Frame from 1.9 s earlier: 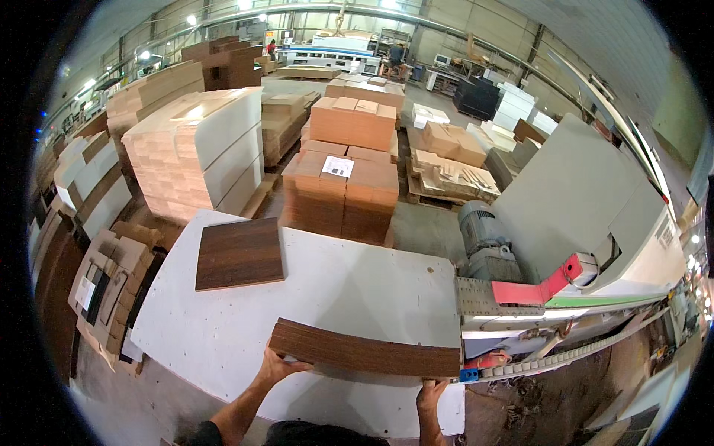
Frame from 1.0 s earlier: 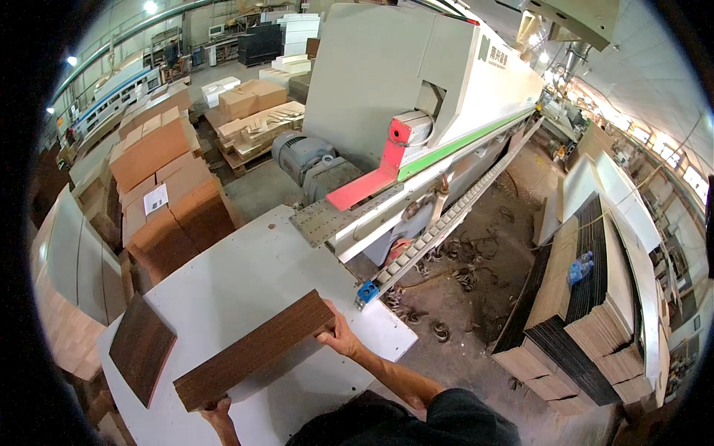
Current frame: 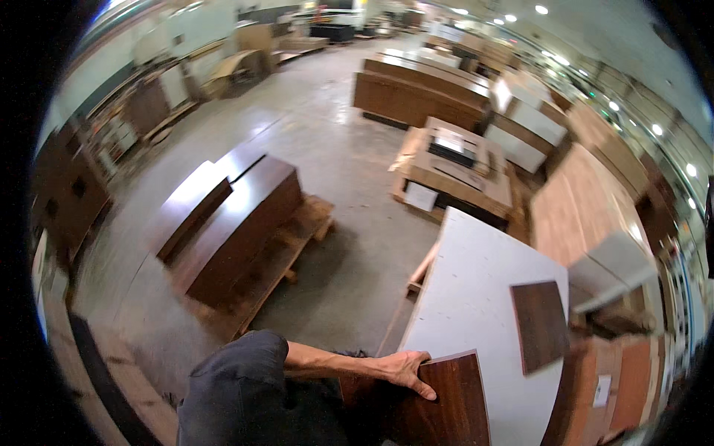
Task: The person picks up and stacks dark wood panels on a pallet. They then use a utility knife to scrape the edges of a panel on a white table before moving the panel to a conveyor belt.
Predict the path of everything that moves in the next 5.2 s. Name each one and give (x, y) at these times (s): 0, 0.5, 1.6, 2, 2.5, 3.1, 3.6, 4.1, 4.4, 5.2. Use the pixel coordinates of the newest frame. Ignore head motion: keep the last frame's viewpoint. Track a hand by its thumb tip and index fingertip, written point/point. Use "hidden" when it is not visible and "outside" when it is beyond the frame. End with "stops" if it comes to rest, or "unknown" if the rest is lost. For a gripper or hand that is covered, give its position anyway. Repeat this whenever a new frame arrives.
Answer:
stack of dark wood panels: (430, 404) (380, 316) (384, 139) (374, 112) (339, 88) (302, 84) (262, 93) (247, 111) (253, 126) (251, 152)
left hand: (432, 397)/(429, 367) (361, 284)/(357, 274) (362, 123)/(351, 130) (356, 101)/(350, 107) (323, 78)/(318, 84) (297, 83)/(287, 99) (259, 90)/(255, 110) (252, 107)/(259, 119) (265, 121)/(275, 127) (264, 143)/(270, 149)
right hand: outside (440, 337)/(448, 342) (421, 140)/(422, 153) (406, 109)/(409, 122) (366, 84)/(369, 93) (311, 67)/(311, 76) (265, 73)/(264, 80) (226, 109)/(229, 116) (232, 134)/(232, 141) (231, 152)/(222, 158)

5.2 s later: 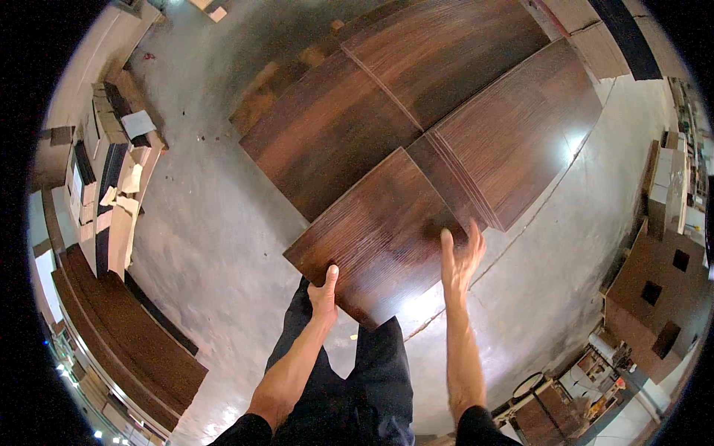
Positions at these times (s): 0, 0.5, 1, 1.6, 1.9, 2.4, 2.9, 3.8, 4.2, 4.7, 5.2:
stack of dark wood panels: (377, 236) (405, 221) (412, 225) (404, 223) (404, 219) (392, 208) (391, 210) (402, 223) (409, 232) stops
left hand: (334, 267)/(325, 262) (355, 251)/(345, 250) (368, 258)/(350, 253) (339, 210)/(323, 187) (363, 203)/(348, 186) (344, 219)/(331, 203) (345, 223)/(328, 204) (376, 212)/(360, 185) (377, 150)/(360, 122) (566, 156)/(574, 122) (560, 147)/(573, 125)
right hand: (444, 233)/(474, 222) (461, 241)/(463, 242) (469, 241)/(466, 239) (428, 260)/(443, 261) (423, 261)/(438, 262) (381, 291)/(398, 292) (390, 289)/(400, 288) (403, 284)/(415, 280) (461, 294)/(447, 284) (503, 257)/(492, 252) (525, 289)/(515, 288)

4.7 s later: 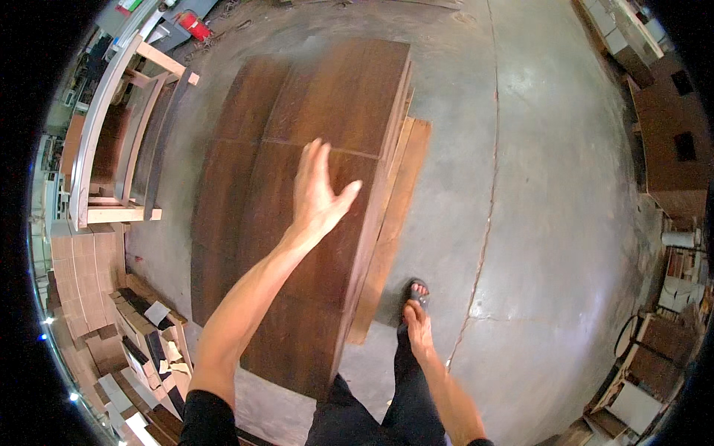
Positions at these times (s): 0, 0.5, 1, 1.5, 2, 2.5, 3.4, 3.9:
left hand: (353, 183)/(324, 145) (384, 155)/(372, 120) (391, 142)/(382, 116) (307, 46)/(287, 55) (325, 50)/(310, 60) (332, 44)/(315, 56) (341, 237)/(327, 266) (303, 374)/(299, 402)
right hand: (409, 309)/(408, 304) (486, 310)/(481, 312) (418, 169)/(415, 174) (414, 75)/(419, 93) (391, 62)/(403, 81) (393, 69)/(403, 89) (362, 54)/(364, 60) (354, 39)/(360, 55)

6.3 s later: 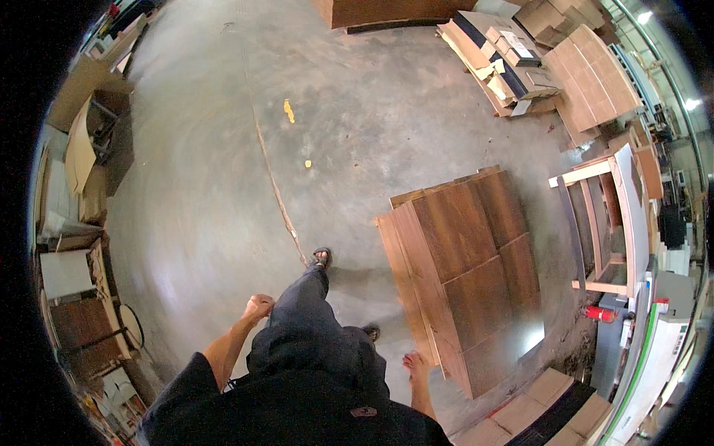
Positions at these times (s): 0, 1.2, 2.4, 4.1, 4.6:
left hand: (271, 302)/(272, 308) outside (553, 35)/(549, 35) (650, 87)/(649, 86) (674, 143)/(671, 145)
right hand: (412, 352)/(409, 352) (412, 127)/(408, 132) (470, 124)/(463, 125) (553, 170)/(546, 173) (572, 208)/(567, 209)

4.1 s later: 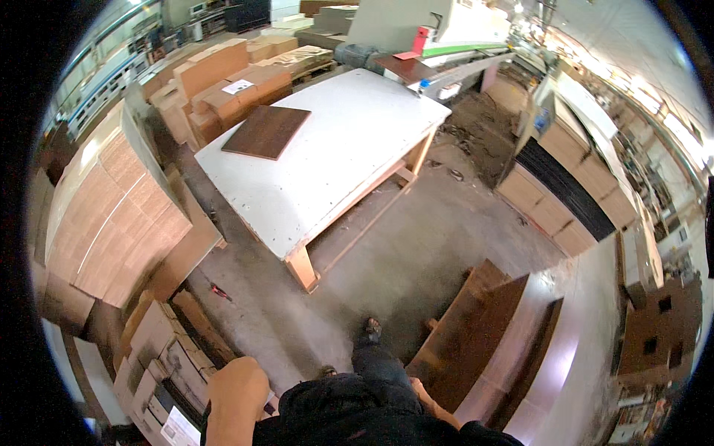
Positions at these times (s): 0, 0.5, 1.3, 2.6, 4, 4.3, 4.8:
dark wood panel: (408, 70) (408, 70) (408, 70) (366, 83) (365, 155) (357, 153) (357, 153)
right hand: (400, 382)/(401, 381) (428, 323)/(427, 326) (451, 222)/(448, 227) (416, 75)/(404, 75) (414, 117)/(410, 121) (422, 114)/(421, 113) (428, 109)/(428, 107)

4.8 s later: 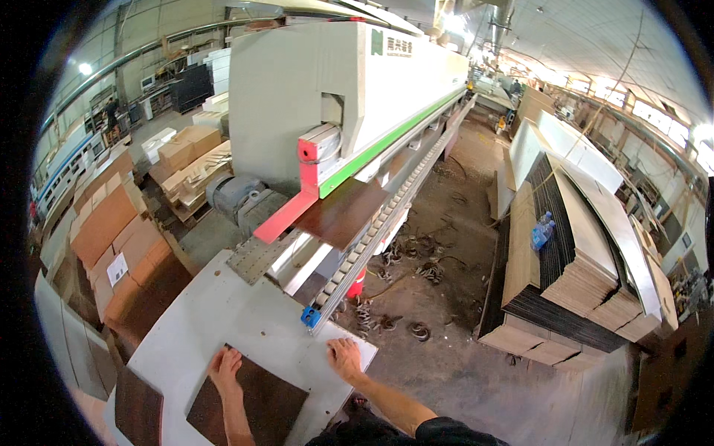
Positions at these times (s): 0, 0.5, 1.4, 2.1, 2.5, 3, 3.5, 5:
dark wood panel: (344, 212) (321, 230) (213, 360) (239, 423) (235, 420) (230, 428) (243, 416) (252, 404)
left hand: (227, 353)/(227, 350) (276, 265)/(282, 269) (212, 408)/(212, 407) outside/(186, 436) outside outside outside outside
right hand: (331, 349)/(329, 344) (327, 353)/(326, 347) (331, 348)/(330, 339) (261, 315)/(264, 319) (257, 317)/(251, 323) (296, 397)/(297, 395) (318, 402)/(297, 382) (324, 375)/(318, 357)

